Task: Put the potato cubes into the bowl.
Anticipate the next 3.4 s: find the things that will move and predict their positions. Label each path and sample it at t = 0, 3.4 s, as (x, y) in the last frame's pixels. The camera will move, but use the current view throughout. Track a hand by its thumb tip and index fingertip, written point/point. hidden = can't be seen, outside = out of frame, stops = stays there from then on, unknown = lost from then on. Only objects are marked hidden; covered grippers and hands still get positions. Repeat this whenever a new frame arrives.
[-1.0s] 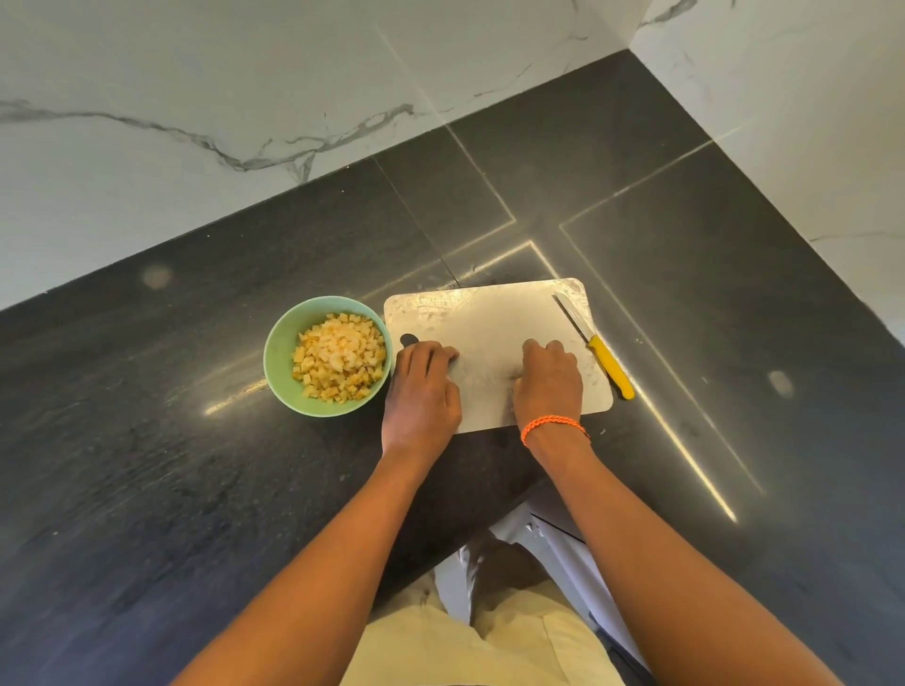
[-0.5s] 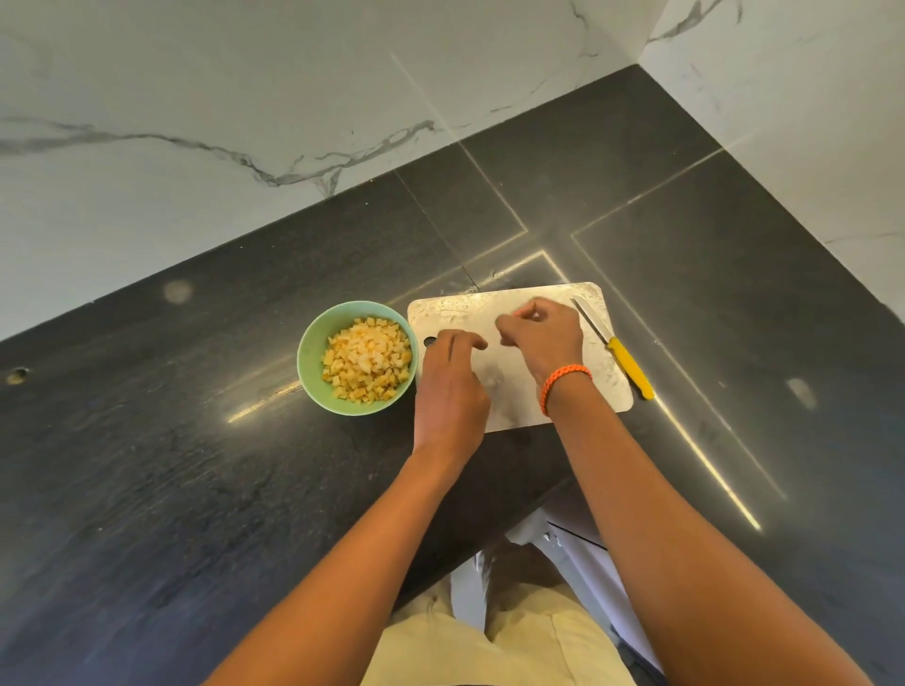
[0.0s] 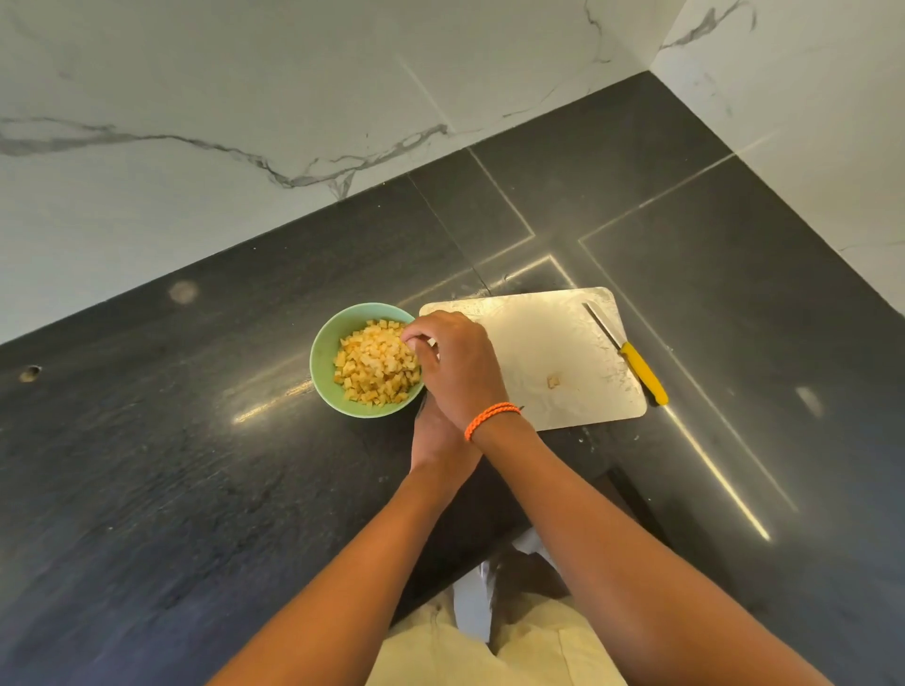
left hand: (473, 409)/(456, 378) (475, 409)/(479, 389)
right hand: (418, 337)/(407, 335) (503, 340)/(488, 333)

